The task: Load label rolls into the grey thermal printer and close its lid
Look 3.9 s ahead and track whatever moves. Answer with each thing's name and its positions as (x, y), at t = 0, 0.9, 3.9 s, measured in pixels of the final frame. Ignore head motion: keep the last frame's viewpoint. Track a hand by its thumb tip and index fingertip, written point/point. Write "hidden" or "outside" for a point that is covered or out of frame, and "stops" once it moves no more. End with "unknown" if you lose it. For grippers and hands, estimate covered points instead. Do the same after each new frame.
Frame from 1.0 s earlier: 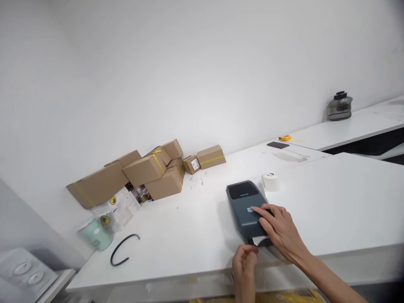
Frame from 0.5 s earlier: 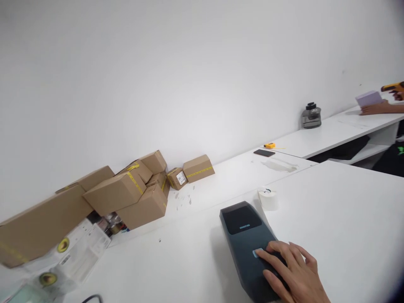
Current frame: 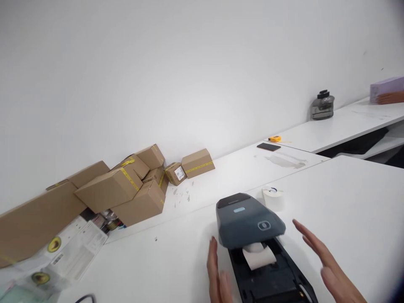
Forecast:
grey thermal printer with hinged lid: (259, 251) (246, 229) hidden
large white label roll: (273, 199) hidden (250, 244)
right hand: (310, 256)/(295, 224) (246, 176)/(249, 167) (262, 262)/(242, 237)

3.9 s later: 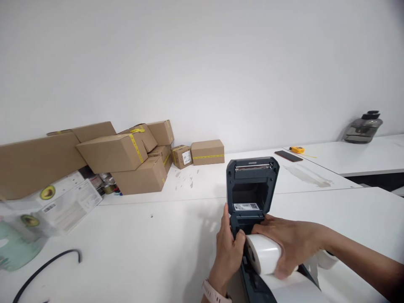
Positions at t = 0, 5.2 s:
right hand: (285, 282)/(254, 243) outside/(290, 291)

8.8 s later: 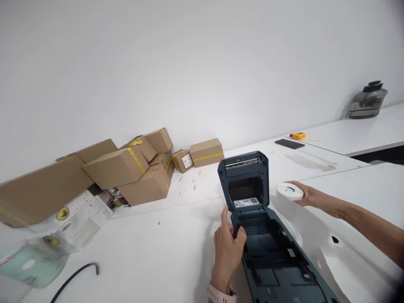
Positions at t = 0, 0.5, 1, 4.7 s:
grey thermal printer with hinged lid: (262, 236) (264, 235) (260, 230) (286, 272)
small white label roll with black core: (335, 246) (335, 246) (278, 248) hidden

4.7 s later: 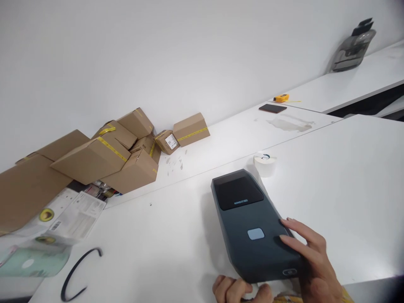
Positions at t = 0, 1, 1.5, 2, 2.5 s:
grey thermal printer with hinged lid: (254, 227) (254, 219) (238, 204) (238, 198) (235, 198)
small white label roll with black core: hidden hidden (247, 210) (243, 208) (236, 215)
right hand: (309, 279)/(278, 239) (293, 245)/(280, 197) (231, 136)/(230, 121) (245, 182)/(238, 181) (261, 201)/(253, 226)

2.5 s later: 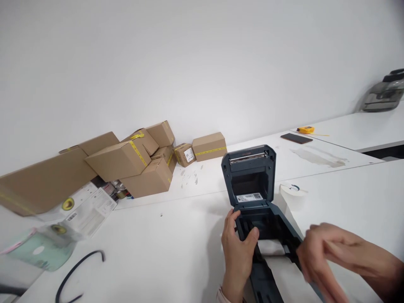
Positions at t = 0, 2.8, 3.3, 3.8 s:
large white label roll: (294, 198) hidden (271, 242) hidden
small white label roll with black core: (270, 247) hidden hidden (331, 222)
left hand: (253, 228)/(240, 212) (245, 225)/(225, 204) (241, 225)/(226, 208) (244, 225)/(236, 210)

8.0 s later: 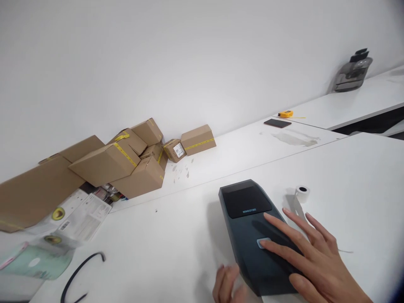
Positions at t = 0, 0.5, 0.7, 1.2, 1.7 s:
grey thermal printer with hinged lid: (259, 237) (259, 237) (264, 239) (261, 228) (242, 209)
right hand: (281, 268)/(261, 242) (315, 259)/(290, 225) (310, 264)/(288, 227) (277, 198)/(265, 170) (241, 134)/(234, 139)

